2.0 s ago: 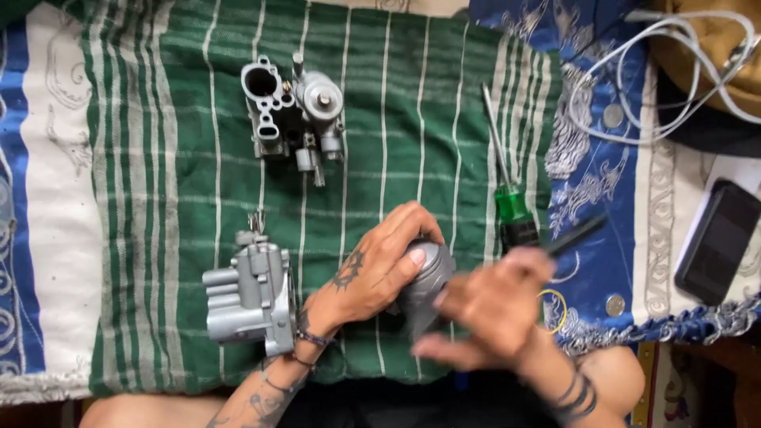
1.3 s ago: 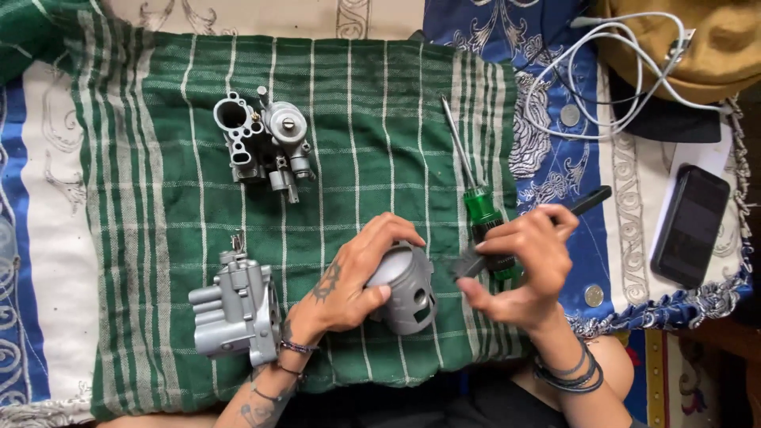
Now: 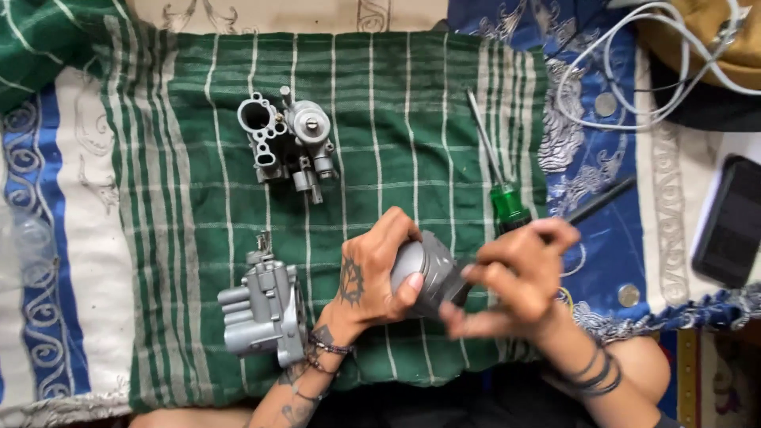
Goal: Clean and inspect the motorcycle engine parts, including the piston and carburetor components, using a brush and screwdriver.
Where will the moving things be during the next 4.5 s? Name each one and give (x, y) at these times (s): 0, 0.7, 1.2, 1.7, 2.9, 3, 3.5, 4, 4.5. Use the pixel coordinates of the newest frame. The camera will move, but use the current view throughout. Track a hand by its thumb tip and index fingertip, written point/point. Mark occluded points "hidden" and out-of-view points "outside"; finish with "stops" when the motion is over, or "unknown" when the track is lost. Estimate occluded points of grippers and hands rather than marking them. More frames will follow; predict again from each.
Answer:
grey metal piston: (424, 276) (422, 283) (421, 284) (426, 278) (422, 272) (420, 275) (419, 280) (433, 267) (392, 306)
long black cleaning brush: (541, 235) (508, 273) (525, 250) (547, 249) (555, 256) (541, 240) (515, 266) (577, 324) (444, 344)
left hand: (421, 274)/(413, 246) (411, 278)/(421, 251) (417, 282)/(422, 253) (429, 284)/(421, 242) (421, 270)/(404, 243) (434, 279)/(413, 244) (424, 272)/(405, 249) (390, 291)/(415, 248) (369, 296)/(424, 270)
right hand: (436, 322)/(474, 279) (420, 348)/(457, 307) (432, 319)/(457, 295) (441, 326)/(468, 301) (448, 316)/(470, 288) (449, 303)/(471, 279) (420, 335)/(451, 303) (577, 332)/(577, 312) (440, 353)/(444, 339)

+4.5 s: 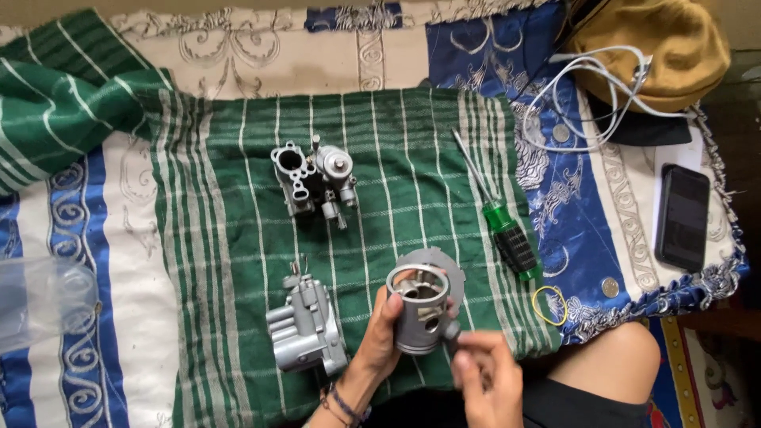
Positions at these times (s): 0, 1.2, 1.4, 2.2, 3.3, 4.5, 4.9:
grey metal piston: (419, 309) (411, 312) (428, 325) (522, 398) (424, 276) (414, 268) (407, 281)
long black cleaning brush: (464, 345) (443, 363) (453, 372) (628, 366) (517, 252) (499, 238) (488, 246)
left hand: (401, 299)/(439, 278) (385, 281)/(437, 278) (404, 300)/(455, 292) (502, 391)/(551, 323) (395, 271)/(433, 230) (381, 266)/(414, 219) (364, 276)/(411, 233)
right hand: (462, 352)/(463, 341) (443, 366)/(443, 352) (454, 376)/(452, 365) (640, 370)/(610, 337) (500, 250)/(483, 239) (486, 255)/(476, 260) (473, 273)/(469, 274)

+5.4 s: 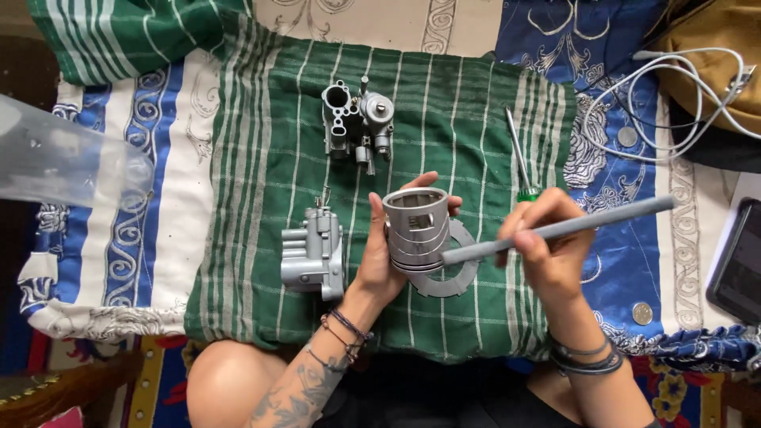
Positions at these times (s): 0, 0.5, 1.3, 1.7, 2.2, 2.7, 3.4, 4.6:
grey metal piston: (417, 229) (414, 234) (421, 239) (407, 236) (401, 239) (420, 204) (429, 232) (436, 241)
long black cleaning brush: (556, 229) (511, 256) (527, 236) (548, 217) (546, 204) (543, 200) (601, 248) (510, 301)
left hand: (369, 193)/(434, 174) (386, 221)/(422, 187) (380, 208)/(441, 190) (374, 217)/(431, 204) (359, 213)/(431, 201) (450, 237)/(413, 171) (454, 248)/(435, 196) (452, 241)/(449, 215)
right hand: (512, 233)/(516, 233) (460, 258)/(476, 261) (487, 243)/(495, 246) (507, 218)/(517, 225) (517, 198)/(511, 187) (512, 191)/(518, 173) (565, 242)/(553, 231) (457, 267)/(448, 264)

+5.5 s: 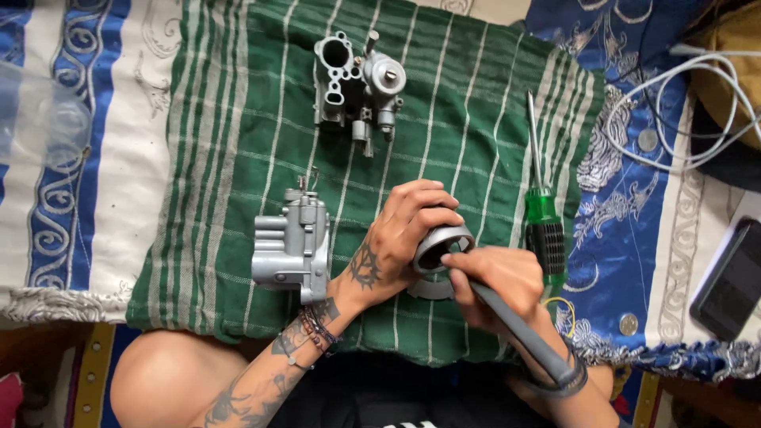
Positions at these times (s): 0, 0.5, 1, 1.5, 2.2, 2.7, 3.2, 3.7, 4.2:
long black cleaning brush: (505, 315) (504, 304) (515, 320) (529, 307) (547, 317) (512, 312) (554, 299) (547, 311) (514, 317)
left hand: (451, 243)/(454, 215) (448, 233)/(448, 209) (447, 231)/(448, 207) (447, 228)/(445, 201) (452, 236)/(453, 209) (449, 233)/(448, 207) stops
right hand: (459, 277)/(447, 268) (454, 271)/(453, 259) (464, 294)/(461, 273) (479, 285)/(469, 273) (476, 279)/(467, 269) (455, 273)/(451, 258) (496, 278)/(480, 264) (497, 282)/(481, 276) (482, 291)/(465, 283)

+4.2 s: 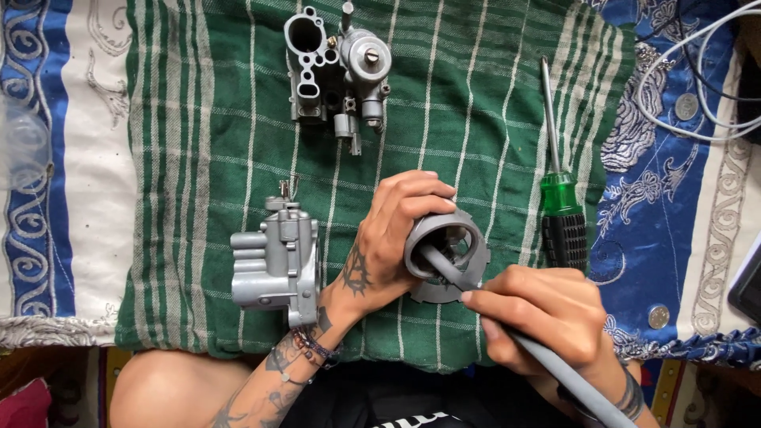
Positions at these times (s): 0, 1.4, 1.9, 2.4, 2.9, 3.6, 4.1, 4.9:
long black cleaning brush: (529, 342) (579, 344) (551, 354) (531, 358) (539, 359) (526, 350) (545, 352) (535, 361)
left hand: (453, 233)/(451, 204) (464, 246)/(448, 200) (462, 241)/(450, 203) (461, 238)/(455, 209) (463, 245)/(461, 215) (469, 254)/(472, 228) (463, 241)/(467, 221) (461, 243)/(465, 219)
right hand: (491, 314)/(471, 298) (531, 328)/(498, 300) (511, 336)/(490, 312) (503, 329)/(482, 312) (501, 322)/(487, 314) (485, 302)/(476, 300) (503, 321)/(488, 310) (494, 309)/(479, 299)

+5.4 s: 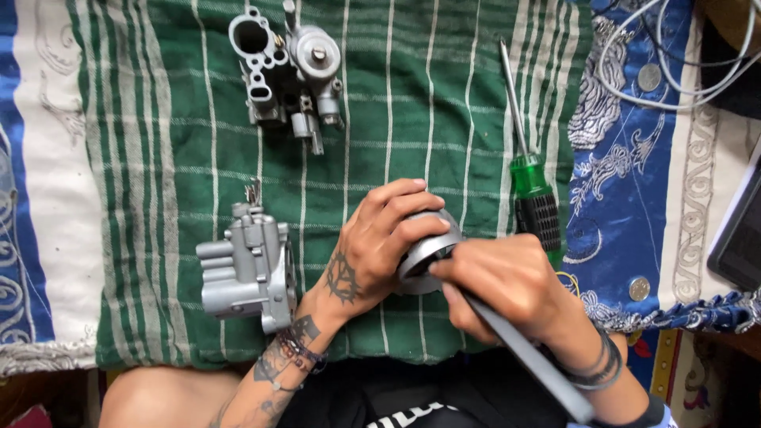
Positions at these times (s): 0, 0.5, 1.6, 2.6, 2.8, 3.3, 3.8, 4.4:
grey metal piston: (428, 248) (428, 247) (419, 243) (401, 227) (397, 225) (390, 240) (397, 227) (412, 257)
long black cleaning brush: (505, 331) (496, 329) (508, 338) (587, 255) (568, 229) (533, 219) (613, 213) (540, 185)
left hand: (436, 240)/(440, 217) (435, 236)/(440, 216) (422, 227)/(423, 205) (428, 245)/(399, 184) (428, 270)/(394, 182) (374, 256)/(408, 192) (415, 275)/(380, 177) (436, 292)/(403, 220)
right hand: (454, 278)/(443, 274) (453, 283)/(444, 274) (459, 287)/(441, 278) (540, 248)/(538, 226) (571, 226)/(543, 202) (543, 213)/(517, 216) (608, 198)/(583, 195) (522, 191)/(534, 174)

